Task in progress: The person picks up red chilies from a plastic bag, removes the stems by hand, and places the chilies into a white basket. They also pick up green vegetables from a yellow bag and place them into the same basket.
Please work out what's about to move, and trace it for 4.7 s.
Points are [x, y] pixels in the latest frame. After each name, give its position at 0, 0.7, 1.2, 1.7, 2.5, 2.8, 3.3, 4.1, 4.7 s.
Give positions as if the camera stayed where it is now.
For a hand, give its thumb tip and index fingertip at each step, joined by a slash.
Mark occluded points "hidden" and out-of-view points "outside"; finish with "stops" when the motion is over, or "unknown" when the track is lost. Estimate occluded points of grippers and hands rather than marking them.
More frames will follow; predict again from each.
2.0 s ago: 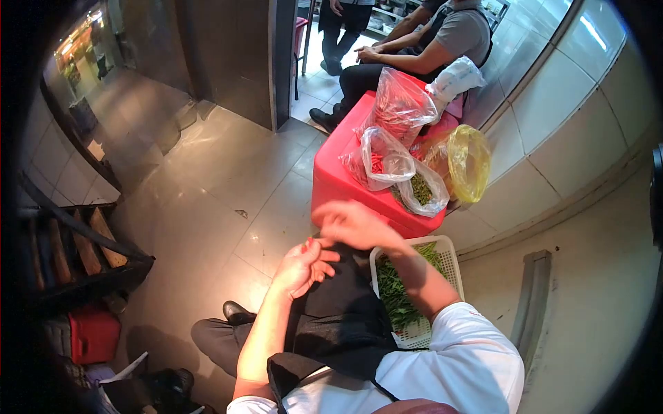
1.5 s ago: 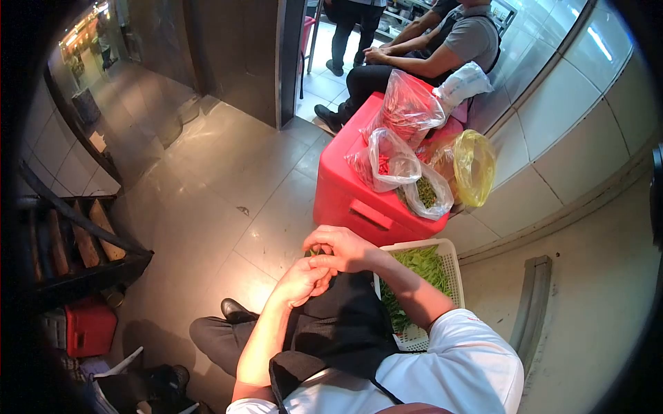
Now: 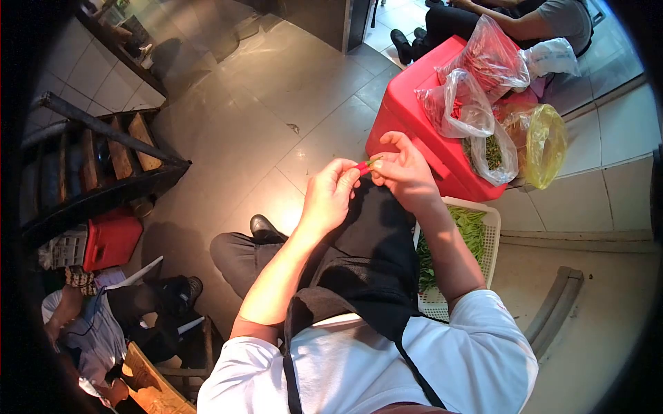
single red chili: [363, 168] [373, 178] [367, 170] [407, 177] hidden hidden hidden hidden hidden
left hand: [357, 169]/[360, 171] [366, 175]/[371, 183] [363, 170]/[367, 171] [403, 180]/[406, 176] [386, 181]/[383, 165] [370, 183]/[367, 173] [364, 184]/[361, 177] [355, 188]/[353, 181] [358, 190]/[356, 184]
right hand: [378, 163]/[379, 138] [388, 165]/[387, 147] [506, 153]/[507, 152] [456, 175]/[458, 157] [541, 130]/[544, 127] [526, 150]/[529, 149] [508, 124]/[510, 123] [519, 127]/[522, 124] [507, 136]/[511, 135]

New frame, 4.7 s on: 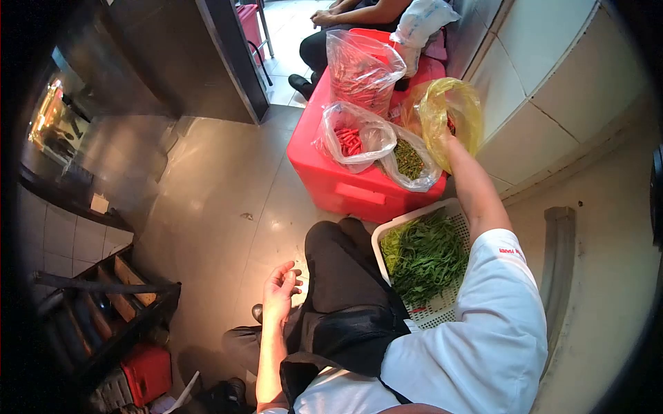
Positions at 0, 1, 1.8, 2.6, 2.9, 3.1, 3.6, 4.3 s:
handful of red chilies: hidden hidden [458, 105] [461, 105] [465, 104] [476, 94] [366, 171] [248, 268]
left hand: [293, 271]/[293, 264] [285, 278]/[285, 270] [288, 279]/[288, 270] [282, 277]/[286, 269] [281, 277]/[285, 270] [283, 274]/[288, 268] [364, 228]/[337, 184] [227, 259]/[235, 255]
right hand: [422, 126]/[428, 121] [439, 116]/[445, 97] [445, 106]/[451, 96] [457, 99]/[461, 95] [467, 97]/[471, 97] [482, 86]/[486, 90] [378, 142]/[371, 134] [254, 260]/[247, 252]

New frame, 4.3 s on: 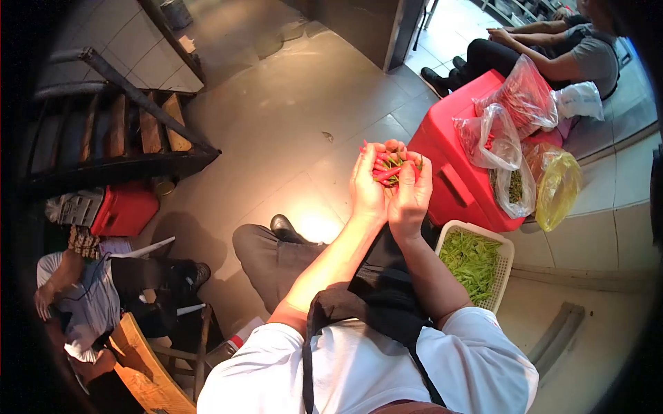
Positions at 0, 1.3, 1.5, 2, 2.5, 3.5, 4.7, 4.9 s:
handful of red chilies: [388, 169] [386, 188] [377, 188] [382, 184] [359, 183] [319, 176] [254, 151] [269, 151]
single red chili: hidden hidden hidden [346, 204] [346, 204] hidden [343, 210] [335, 173]
left hand: [369, 147]/[381, 149] [356, 160]/[365, 158] [359, 165]/[368, 166] [370, 173]/[389, 173] [351, 178]/[366, 173] [298, 170]/[326, 156] [239, 155]/[260, 147] [256, 145]/[275, 141]
right hand: [407, 164]/[404, 154] [416, 153]/[403, 156] [401, 154]/[397, 156] [388, 172]/[388, 168] [361, 176]/[362, 170] [325, 164]/[324, 156] [336, 219]/[340, 218] [330, 174]/[331, 175]

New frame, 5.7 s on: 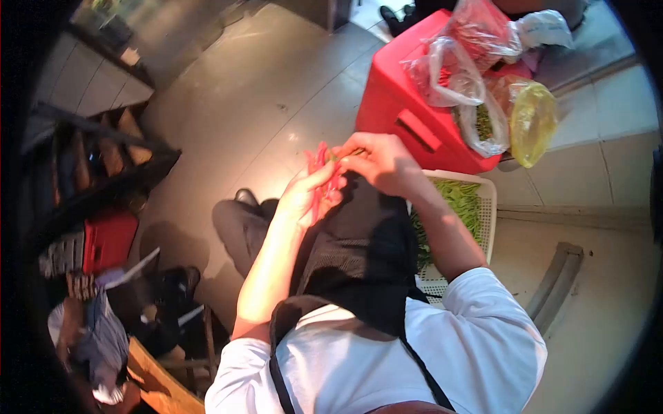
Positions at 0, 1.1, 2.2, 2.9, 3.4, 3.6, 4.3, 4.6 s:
handful of red chilies: [322, 178] [327, 158] [392, 120] [386, 124] [391, 125] [390, 124] [392, 129] [398, 124]
left hand: [324, 161]/[335, 160] [336, 151]/[342, 138] [406, 119]/[410, 118] [406, 132]/[403, 125] [405, 131]/[404, 123] [402, 129]/[402, 125] [401, 129]/[407, 127] [409, 122]/[411, 121]
right hand: [347, 160]/[343, 154] [498, 110]/[501, 109] [421, 108]/[421, 113] [424, 107]/[423, 107] [413, 120]/[416, 118] [420, 113]/[423, 112] [473, 108]/[480, 109] [486, 114]/[491, 106]

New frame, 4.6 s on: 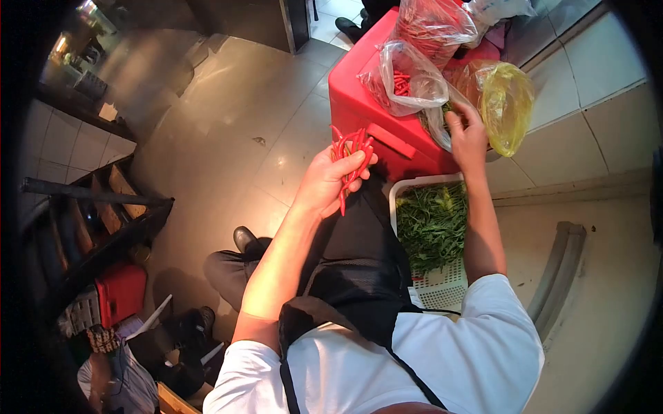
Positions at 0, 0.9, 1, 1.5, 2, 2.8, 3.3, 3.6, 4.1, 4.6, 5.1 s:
handful of red chilies: [350, 155] [342, 151] [342, 154] [339, 160] [336, 165] [326, 161] [327, 163] [338, 160] [342, 159] [367, 143] [334, 139]
left hand: [361, 151]/[365, 148] [347, 141]/[355, 139] [349, 143]/[357, 142] [346, 148]/[352, 151] [346, 155]/[350, 157] [344, 154]/[349, 154] [338, 153]/[343, 152] [358, 163]/[355, 160] [361, 156]/[361, 155] [382, 131]/[382, 139] [336, 121]/[344, 131]
right hand: [450, 115]/[454, 105] [417, 83]/[419, 72] [382, 111]/[379, 98] [354, 155]/[350, 148] [360, 149]/[361, 144] [380, 137]/[378, 129] [354, 179]/[355, 166] [365, 159]/[368, 152] [451, 113]/[456, 109] [393, 147]/[390, 139] [399, 105]/[399, 106]

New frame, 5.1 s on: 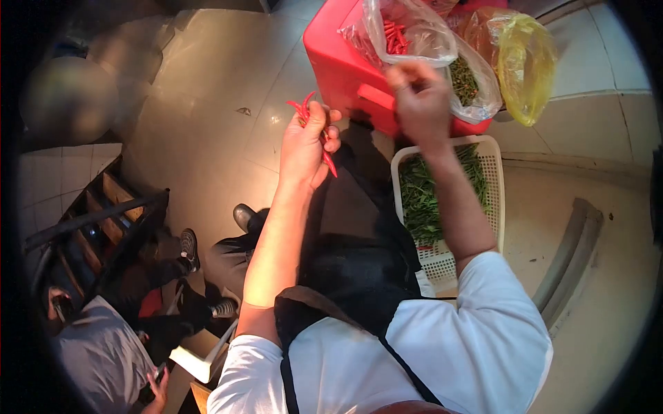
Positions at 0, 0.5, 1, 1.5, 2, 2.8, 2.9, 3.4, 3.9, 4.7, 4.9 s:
handful of red chilies: [312, 124] [248, 113] [267, 142] [266, 146] [224, 157] [247, 236] [252, 243] [289, 206] [358, 126] [295, 110] [258, 137]
left hand: [311, 101]/[323, 111] [242, 101]/[254, 106] [272, 138]/[275, 144] [269, 142]/[274, 149] [217, 141]/[228, 141] [266, 233]/[268, 229] [272, 241]/[275, 238] [306, 198]/[314, 193] [374, 115]/[382, 108] [265, 83]/[285, 75] [230, 115]/[245, 107]
right hand: [393, 71]/[393, 71] [356, 135]/[355, 140] [371, 140]/[376, 140] [346, 137]/[351, 137] [225, 137]/[226, 136] [271, 226]/[273, 223] [280, 229]/[281, 233] [429, 32]/[437, 30] [472, 80]/[479, 68] [313, 170]/[323, 146] [281, 185]/[284, 173]

